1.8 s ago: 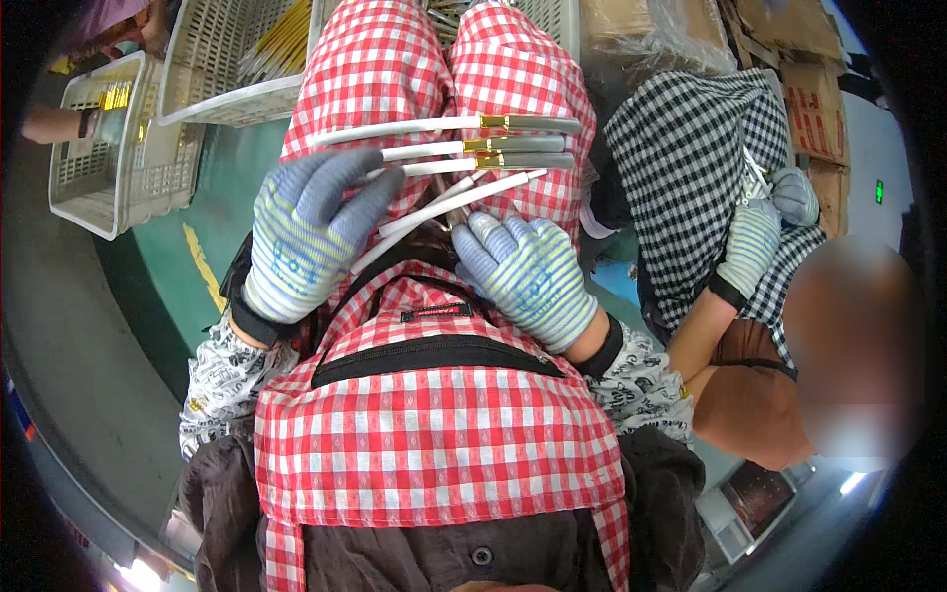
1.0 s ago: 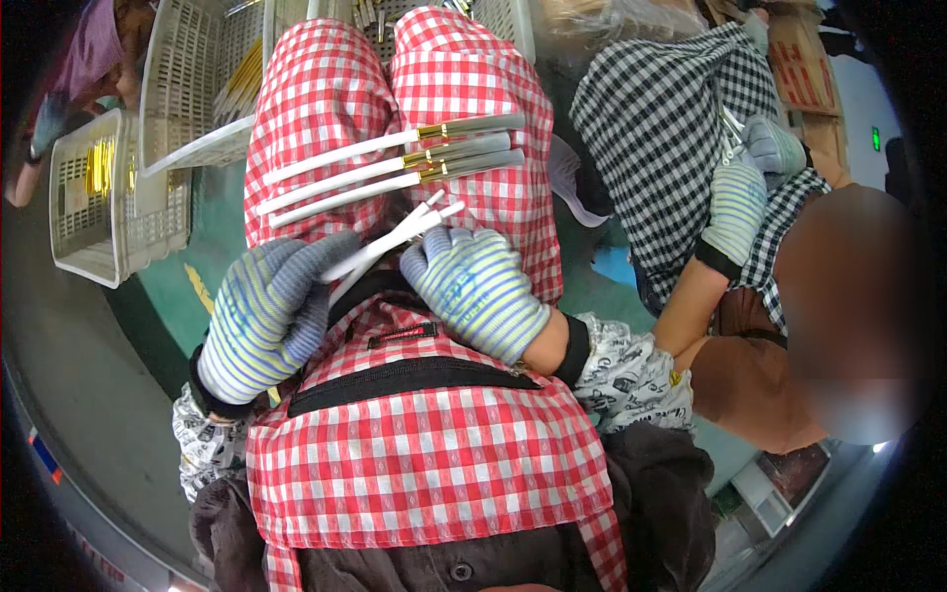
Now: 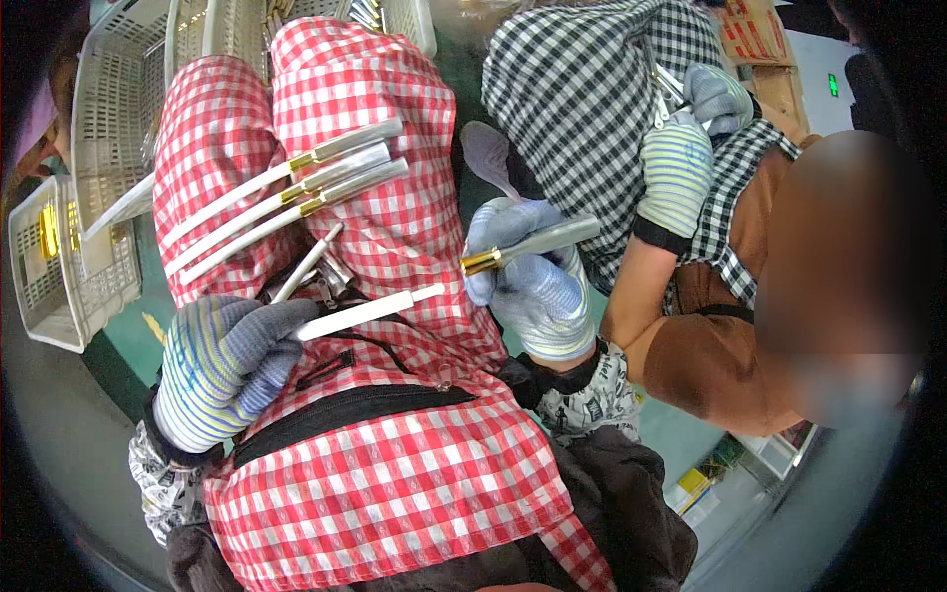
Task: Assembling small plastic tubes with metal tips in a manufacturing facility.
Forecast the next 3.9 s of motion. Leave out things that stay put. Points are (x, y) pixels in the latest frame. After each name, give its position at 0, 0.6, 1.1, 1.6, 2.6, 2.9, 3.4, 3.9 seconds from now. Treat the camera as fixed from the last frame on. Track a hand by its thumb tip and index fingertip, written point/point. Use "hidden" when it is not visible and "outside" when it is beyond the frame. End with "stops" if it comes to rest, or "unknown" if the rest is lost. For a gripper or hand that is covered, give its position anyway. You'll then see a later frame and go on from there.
white plastic tube: (348, 317) (323, 345) (308, 381) (307, 387) (231, 289) stops
silver cap with gold band: (530, 244) (484, 308) (400, 366) (393, 373) (342, 225) stops
white plastic tube: (303, 266) (303, 266) (303, 266) (303, 266) (293, 287) (310, 289) (274, 357) (261, 339)
left hand: (291, 351)/(298, 305) (272, 372)/(274, 329) (278, 390)/(272, 367) (272, 405)/(273, 380) (285, 340)/(288, 295) (288, 322)/(295, 268) (274, 375)/(271, 331) (250, 356)/(255, 313)
right hand: (512, 260)/(493, 237) (476, 337)/(447, 304) (417, 376)/(434, 347) (394, 387)/(399, 361) (326, 298)/(333, 269) (338, 309)/(323, 297) (329, 329)/(322, 297) (411, 303)/(382, 255)

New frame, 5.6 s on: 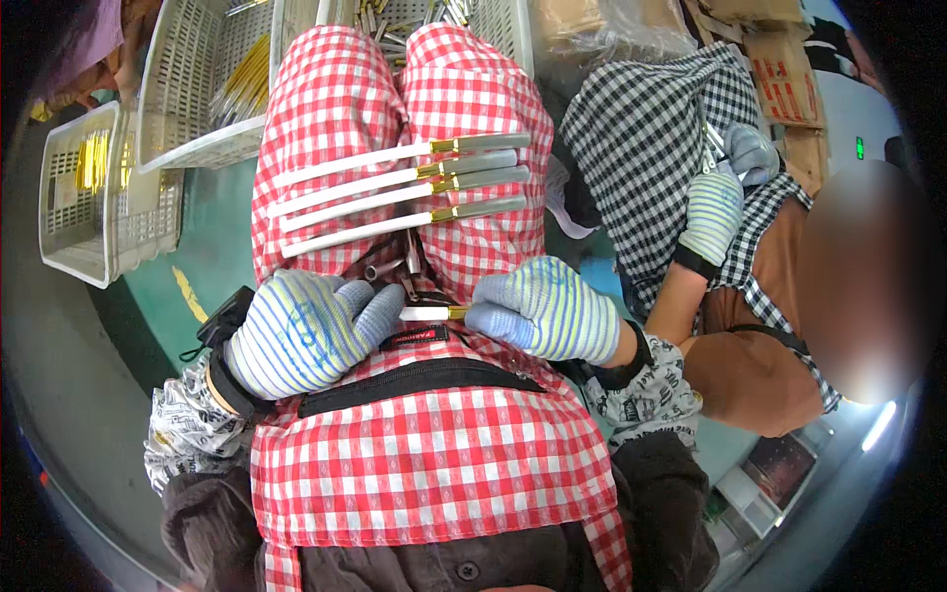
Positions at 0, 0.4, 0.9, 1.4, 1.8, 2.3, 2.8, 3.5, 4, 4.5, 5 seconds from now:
bunch of assembled white tubes with metal caps: (402, 175) (424, 178) (386, 194) (739, 111) (740, 138) (813, 120) (813, 120) (813, 120) hidden hidden hidden
white plastic tube: (355, 234) (398, 218) hidden hidden hidden hidden hidden hidden hidden hidden hidden
white plastic tube: (407, 314) (394, 236) hidden hidden hidden hidden hidden hidden hidden hidden hidden
silver cap with gold band: (471, 312) (466, 225) hidden hidden hidden hidden hidden hidden hidden hidden hidden
bundle of white plastic tubes: hidden hidden hidden hidden hidden hidden hidden hidden hidden outside (456, 36)
left hand: (366, 325)/(388, 289) (353, 256)/(373, 207) (338, 232)/(372, 157) (351, 235)/(388, 173) (375, 210)/(405, 165) (343, 219)/(366, 164) (384, 253)/(400, 210) (388, 226)/(385, 191) (377, 236)/(375, 205) (379, 282)/(380, 247) (353, 181)/(373, 141)
right hand: (474, 324)/(477, 311) (475, 220)/(481, 190) (415, 175)/(409, 145) (651, 141)/(646, 143) (715, 140)/(710, 128) (746, 162)/(730, 142) outside (547, 39)/(552, 41) (587, 16)/(598, 22) (596, 7)/outside (491, 71)/(469, 19)

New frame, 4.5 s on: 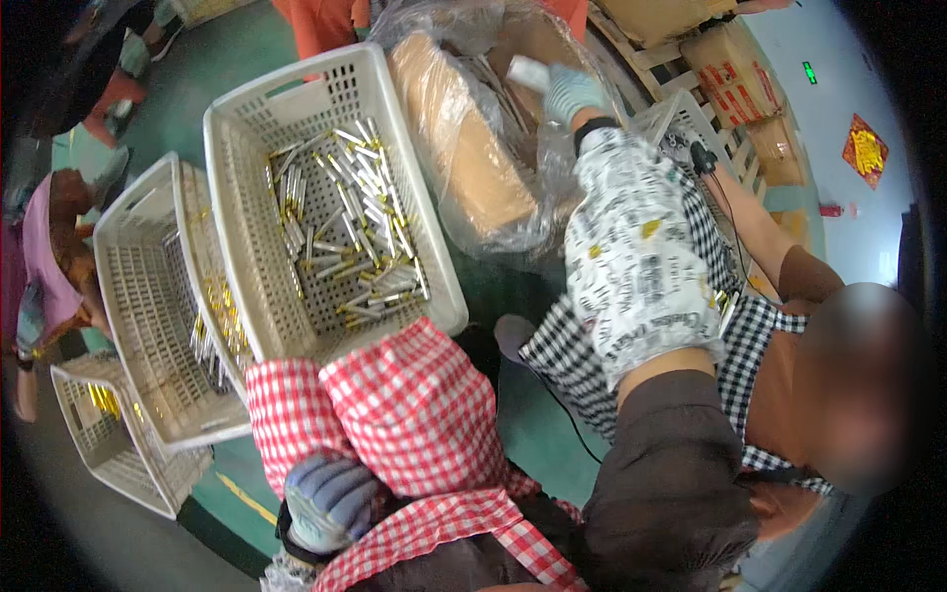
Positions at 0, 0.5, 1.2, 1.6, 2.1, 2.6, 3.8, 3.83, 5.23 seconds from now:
bundle of white plastic tubes: (533, 74) (368, 327) (387, 438) (385, 440) (386, 440) (393, 433) (405, 473) stops
white plastic tube: hidden hidden hidden hidden hidden hidden (589, 415) (588, 413) (543, 444)
left hand: (377, 511)/(372, 490) (339, 448)/(339, 432) (400, 494)/(407, 481) (412, 463)/(427, 438) (409, 454)/(403, 449) (413, 444)/(410, 432) (474, 473)/(465, 427) (464, 467)/(459, 423) (357, 444)/(355, 389)
right hand: (543, 97)/(554, 77) (416, 340)/(375, 295) (422, 436)/(373, 406) (439, 441)/(413, 412) (446, 451)/(438, 441) (440, 439)/(426, 409) (626, 405)/(622, 393) (626, 404)/(621, 394) (592, 446)/(601, 440)

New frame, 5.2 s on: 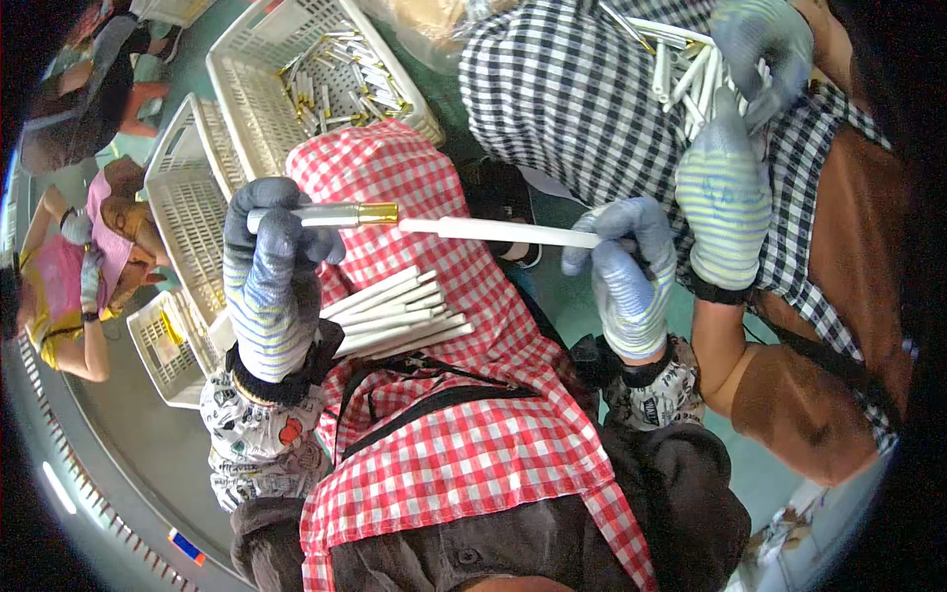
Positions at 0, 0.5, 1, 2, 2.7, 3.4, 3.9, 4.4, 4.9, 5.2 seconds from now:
white plastic tube: (511, 231) (451, 284) (464, 354) (341, 225) (366, 258) stops
silver cap with gold band: (326, 216) (302, 275) (351, 347) (278, 294) (311, 315) (303, 331) stops
white plastic tube: hidden hidden hidden hidden hidden hidden (379, 343) (373, 345) (409, 383) (402, 382)
silver cap with gold band: hidden hidden hidden hidden hidden (475, 268) (479, 302) (485, 306) (478, 374) (467, 369)
left hand: (270, 226)/(284, 190) (264, 284)/(271, 246) (348, 352)/(352, 316) (291, 295)/(282, 273) (319, 313)/(309, 280) (382, 319)/(384, 293) (341, 365)/(338, 340) (338, 363)/(333, 339) (371, 391)/(366, 369) (370, 394)/(364, 375)
right hand: (591, 241)/(600, 230) (532, 297)/(518, 267) (516, 352)/(523, 332) (483, 359)/(457, 339) (431, 323)/(412, 308) (509, 302)/(515, 285) (522, 299)/(490, 286) (522, 304)/(494, 288) (482, 385)/(486, 363) (462, 386)/(478, 362)

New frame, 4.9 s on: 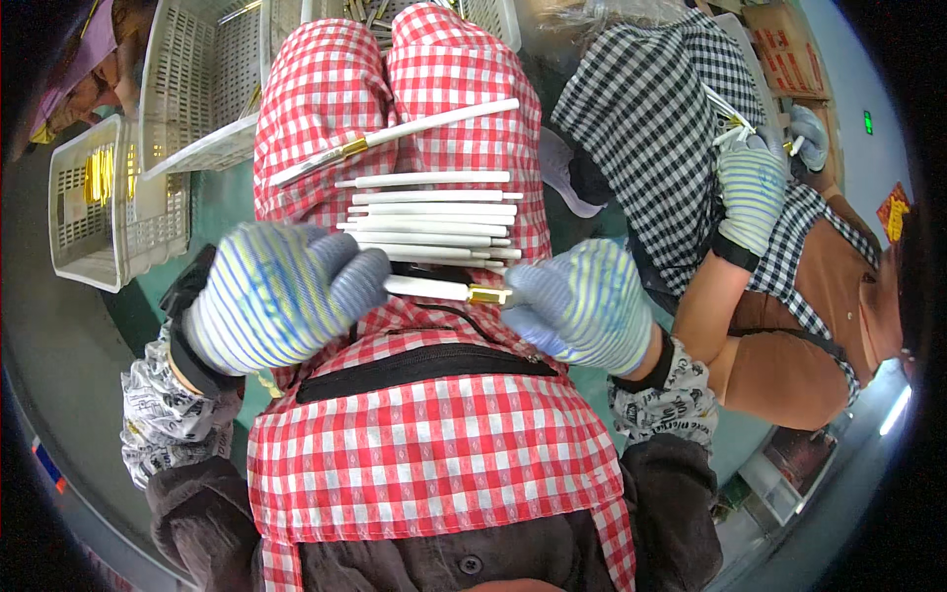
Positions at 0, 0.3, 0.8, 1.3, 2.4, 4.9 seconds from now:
white plastic tube: (442, 118) (442, 118) (442, 118) (442, 118) outside hidden
white plastic tube: (411, 287) (405, 282) (254, 23) outside outside hidden
silver cap with gold band: (503, 297) (487, 291) (485, 205) hidden hidden hidden
left hand: (346, 289)/(365, 249) (344, 292)/(363, 254) (325, 265)/(318, 134) (327, 80)/(339, 62) (710, 106)/(697, 83) unknown
right hand: (503, 313)/(519, 286) (483, 307)/(495, 289) (452, 233)/(442, 199) (462, 235)/(448, 201) (586, 142)/(622, 71) (447, 28)/(454, 25)

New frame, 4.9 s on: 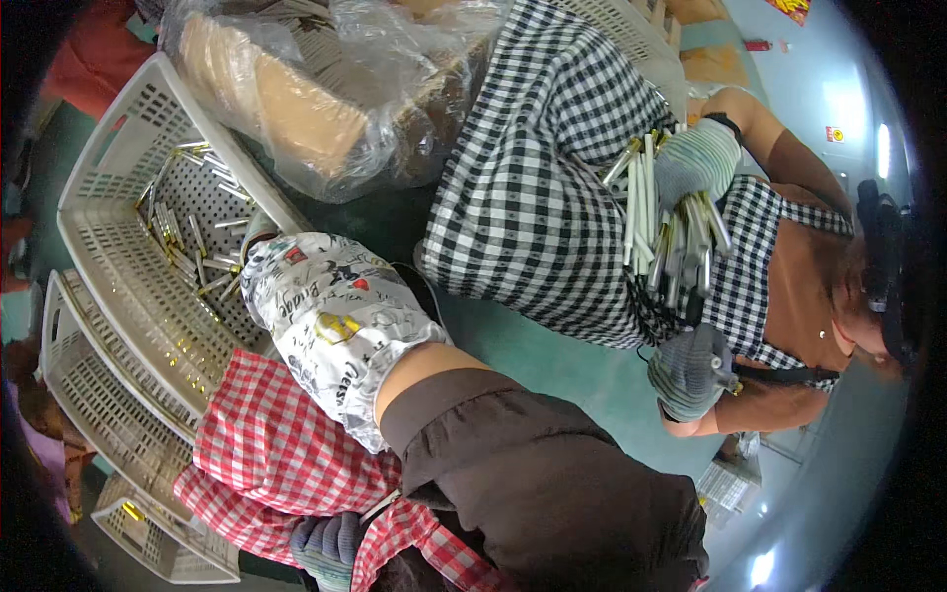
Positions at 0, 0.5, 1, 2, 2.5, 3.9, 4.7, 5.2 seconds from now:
bundle of white plastic tubes: hidden hidden (402, 504) (438, 484) (418, 509) (422, 521) stops
handful of silver caps with gold bands: hidden hidden hidden (329, 482) (370, 491) stops
white plastic tube: hidden hidden hidden hidden (399, 520) (303, 564) (288, 532) (393, 527)
silver cap with gold band: hidden hidden hidden hidden hidden (411, 512) (406, 518) (458, 505)
right hand: (279, 202)/(283, 183) (264, 215)/(261, 192) (254, 253)/(241, 230) (359, 483)/(327, 460) (370, 495)/(333, 472) (424, 503)/(411, 517) (433, 529)/(426, 504) (459, 523)/(465, 491)

